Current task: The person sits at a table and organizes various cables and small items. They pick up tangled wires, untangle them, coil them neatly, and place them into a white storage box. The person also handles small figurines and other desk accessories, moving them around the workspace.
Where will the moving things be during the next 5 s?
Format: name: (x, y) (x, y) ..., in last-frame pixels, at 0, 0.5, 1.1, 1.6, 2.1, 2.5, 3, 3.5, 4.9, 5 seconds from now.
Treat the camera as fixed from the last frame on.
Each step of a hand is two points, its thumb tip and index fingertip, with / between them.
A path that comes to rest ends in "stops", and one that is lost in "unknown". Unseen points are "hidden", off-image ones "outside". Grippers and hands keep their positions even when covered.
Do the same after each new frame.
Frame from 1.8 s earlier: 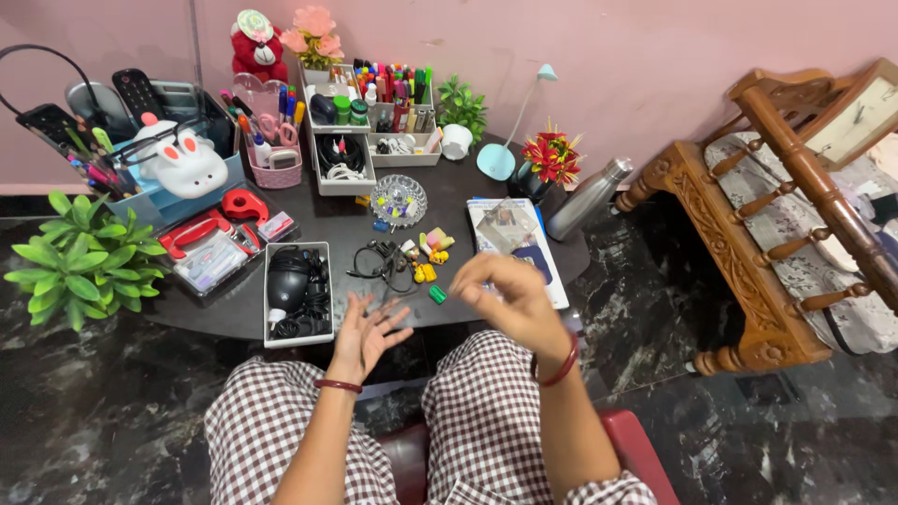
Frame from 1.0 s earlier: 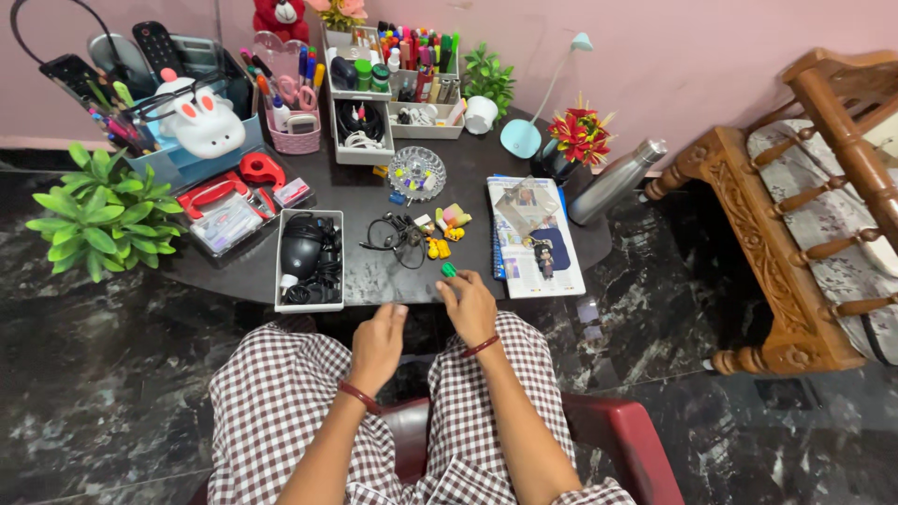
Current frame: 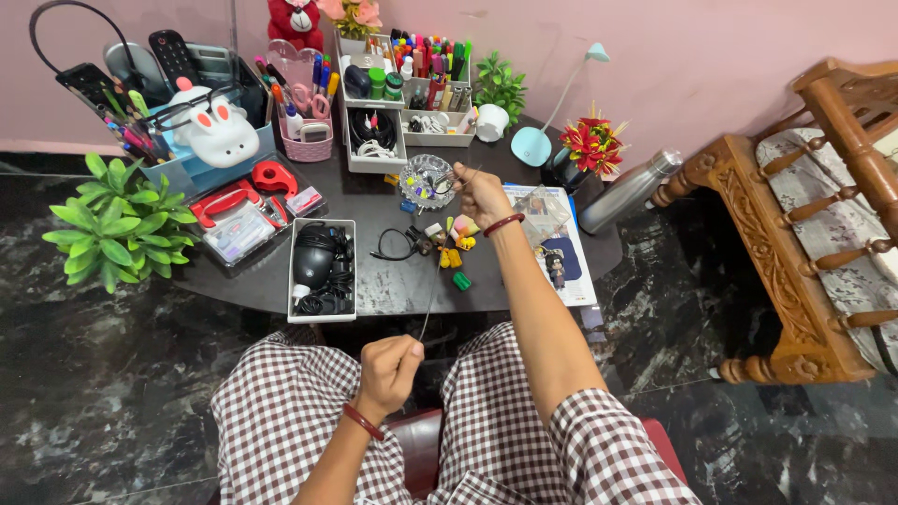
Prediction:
long thin black earphone cable: (434, 281) (443, 258) (453, 285) (456, 281) (459, 275) (462, 272) (462, 270) (462, 268) (446, 343) (440, 351)
short black USB cable: hidden hidden hidden hidden (419, 256) (394, 232) (388, 228) (395, 233) stops
left hand: (418, 342)/(408, 360) (390, 309)/(404, 304) (464, 287)/(455, 269) (455, 266)/(449, 264) (398, 227)/(403, 232) (370, 196)/(370, 200) (394, 219)/(372, 215) (449, 248)/(444, 248) (415, 319)/(426, 313) (387, 310)/(405, 300)
right hand: (457, 162)/(459, 181) (462, 227)/(461, 241) (472, 272)/(465, 289) (468, 271)/(462, 285) (464, 262)/(460, 275) (486, 250)/(475, 264) (479, 261)/(461, 249) (477, 257)/(460, 252) (507, 340)/(493, 302) (470, 337)/(461, 321)

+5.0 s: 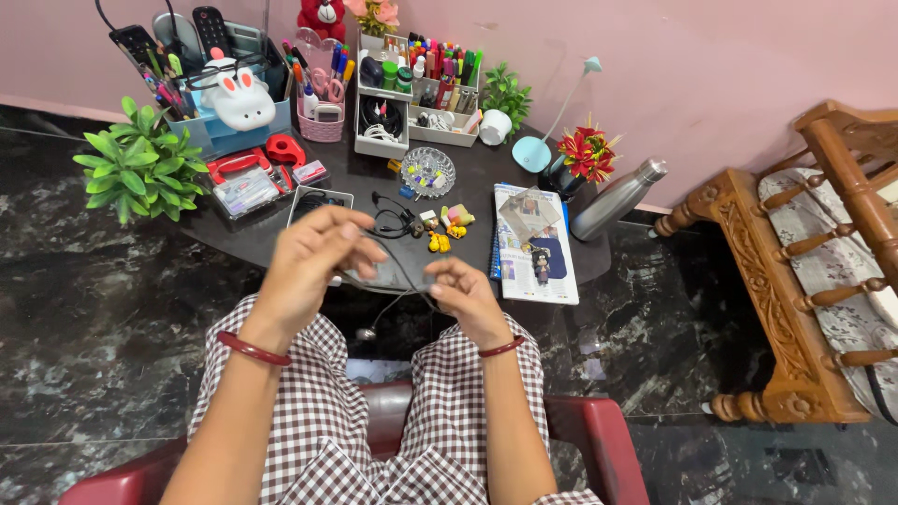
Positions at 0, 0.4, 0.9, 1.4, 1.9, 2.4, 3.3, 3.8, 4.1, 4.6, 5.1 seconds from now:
long thin black earphone cable: (400, 288) (412, 294) (400, 283) (365, 286) (398, 296) (423, 290) (431, 292) (457, 277) (466, 285) (394, 289) (437, 297)
left hand: (351, 228)/(369, 226) (339, 245)/(344, 225) (262, 211)/(283, 220) (208, 208)/(227, 208) (374, 250)/(371, 194) (427, 257)/(416, 257) (383, 274)/(382, 286) (416, 285)/(418, 304) (374, 299)/(376, 320) (271, 236)/(281, 230) (373, 302)/(382, 292)
right hand: (433, 288)/(427, 273) (516, 268)/(503, 280) (529, 273)/(515, 288) (524, 265)/(517, 294) (422, 316)/(423, 333) (440, 300)/(428, 295) (608, 276)/(618, 247) (515, 266)/(498, 267) (618, 268)/(600, 265) (481, 291)/(482, 292) (511, 293)/(499, 296)

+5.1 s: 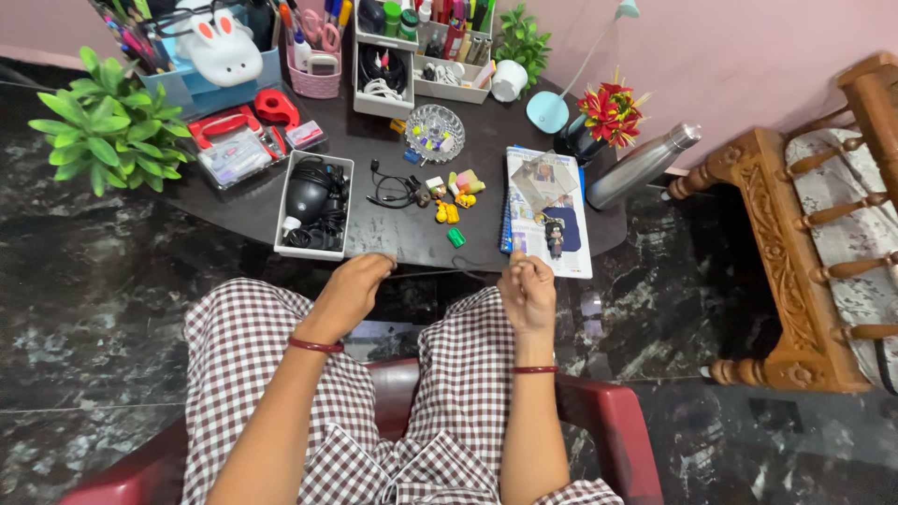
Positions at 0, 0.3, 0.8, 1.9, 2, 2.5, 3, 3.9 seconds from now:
long thin black earphone cable: (449, 271) (454, 288) (385, 254) (446, 278) (452, 291) (253, 232) (388, 262) (341, 245)
left hand: (380, 276)/(389, 265) (403, 321)/(411, 331) (323, 241)/(333, 238) (413, 300)/(412, 308) (426, 307)/(427, 321) (203, 229)/(212, 224) (342, 244)/(343, 246) (297, 231)/(307, 216)
right hand: (529, 267)/(515, 270) (525, 243)/(512, 248) (436, 266)/(440, 264) (491, 248)/(476, 258) (490, 247)/(475, 258) (460, 255)/(453, 270) (501, 254)/(487, 265) (428, 271)/(420, 274)

